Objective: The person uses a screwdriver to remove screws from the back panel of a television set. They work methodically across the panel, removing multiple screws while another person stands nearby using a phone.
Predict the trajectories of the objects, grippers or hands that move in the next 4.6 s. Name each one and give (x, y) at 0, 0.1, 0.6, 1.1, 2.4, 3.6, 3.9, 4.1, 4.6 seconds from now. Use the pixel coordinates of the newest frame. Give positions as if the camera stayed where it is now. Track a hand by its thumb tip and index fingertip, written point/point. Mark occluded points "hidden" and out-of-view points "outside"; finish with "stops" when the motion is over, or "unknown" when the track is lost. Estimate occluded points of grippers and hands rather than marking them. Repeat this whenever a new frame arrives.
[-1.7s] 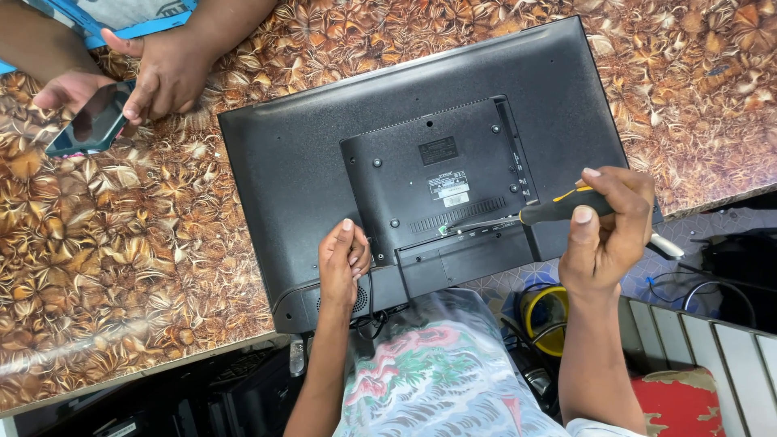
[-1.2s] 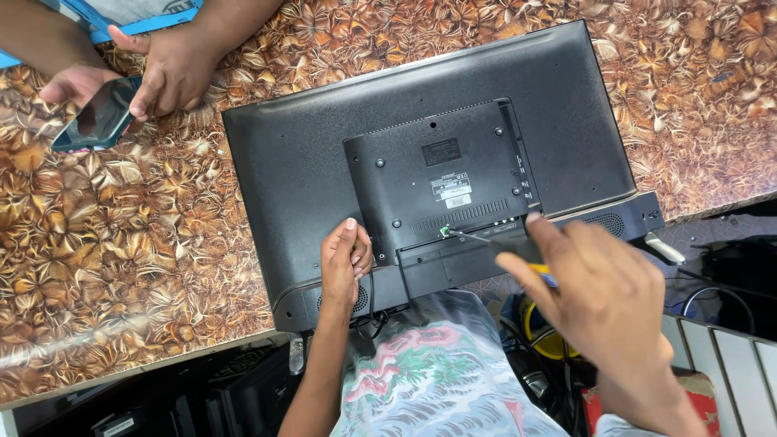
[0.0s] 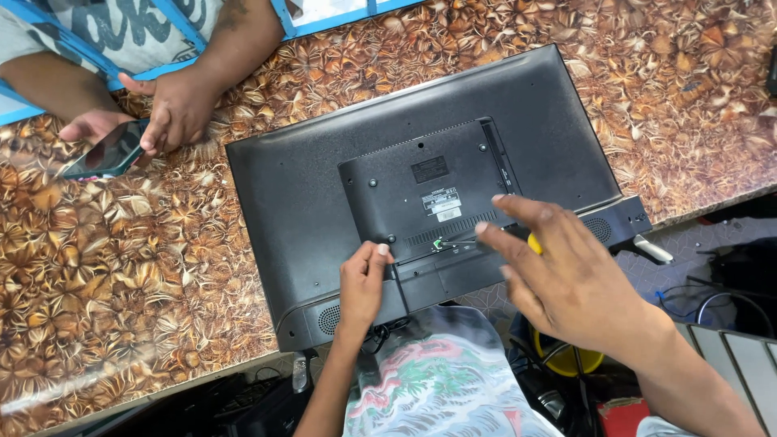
black and yellow screwdriver: (498, 244) (486, 245) (500, 242) (511, 239) (667, 165) (673, 159) stops
left hand: (383, 246)/(392, 265) (403, 252)/(404, 259) (430, 252)/(436, 239) (436, 246)/(436, 243) (543, 187)/(552, 179) (558, 236)/(604, 220) (530, 218)/(551, 204) (474, 221)/(490, 204) (437, 248)/(411, 216)
right hand: (507, 268)/(485, 230) (499, 261)/(495, 220) (527, 271)/(485, 240) (551, 255)/(532, 234) (673, 190)/(688, 183) (543, 225)/(519, 216) (675, 147)/(674, 140) (738, 84)/(728, 80) (709, 59)/(699, 48)

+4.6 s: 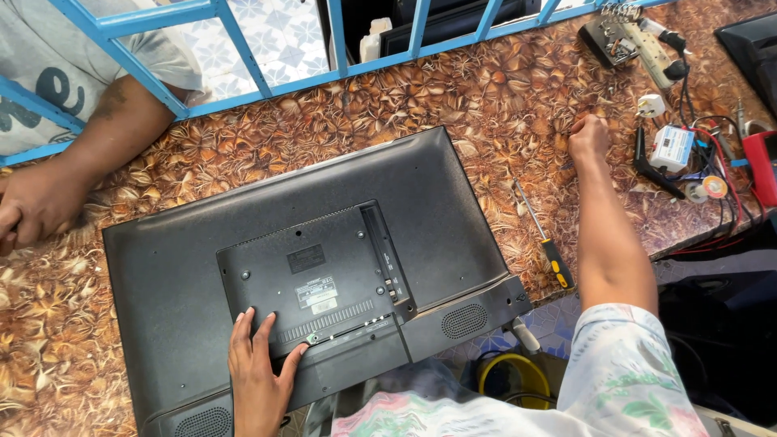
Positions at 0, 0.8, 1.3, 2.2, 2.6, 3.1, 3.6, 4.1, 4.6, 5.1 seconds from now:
black and yellow screwdriver: (546, 243) (546, 243) (546, 243) (546, 243) (546, 243) (546, 243) (545, 245) (554, 276) (466, 313) (463, 312)
left hand: (302, 348)/(272, 316) (279, 361)/(244, 319) (277, 362)/(241, 322) (277, 361)/(246, 322) (277, 361)/(250, 323) (279, 359)/(254, 326) stops
right hand: (583, 142)/(573, 132) (423, 297)/(428, 274) (382, 324)/(390, 307) (384, 319)/(392, 307) (389, 316)/(392, 305) (460, 309)/(449, 295) (550, 269)/(564, 266) (597, 284)/(642, 282) (477, 299)/(498, 294) (472, 296)/(492, 290)

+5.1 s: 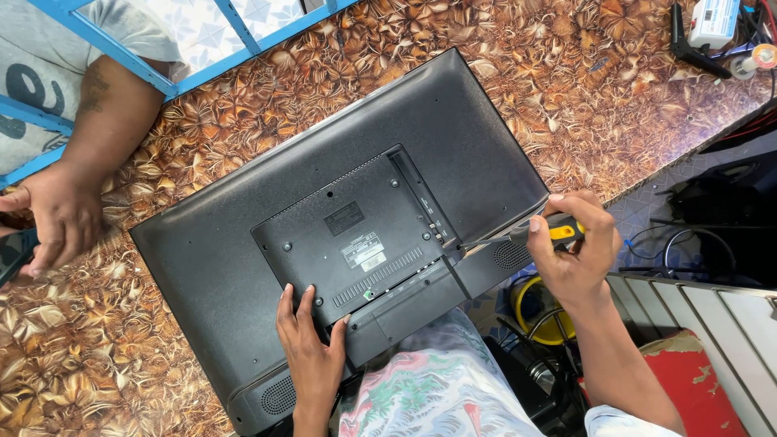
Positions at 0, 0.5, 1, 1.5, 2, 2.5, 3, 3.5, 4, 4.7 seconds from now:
black and yellow screwdriver: (528, 237) (506, 253) (500, 252) (489, 257) (497, 258) (490, 267) (509, 253) (667, 153) (666, 102) (646, 94)
right hand: (537, 218)/(560, 206) (497, 268)/(540, 264) (508, 252)/(516, 227) (535, 285)/(486, 275) (492, 288)/(492, 233) (526, 281)/(497, 270) (542, 266)/(524, 255) (746, 151)/(741, 140) (689, 134)/(689, 127) (657, 128)/(666, 114)

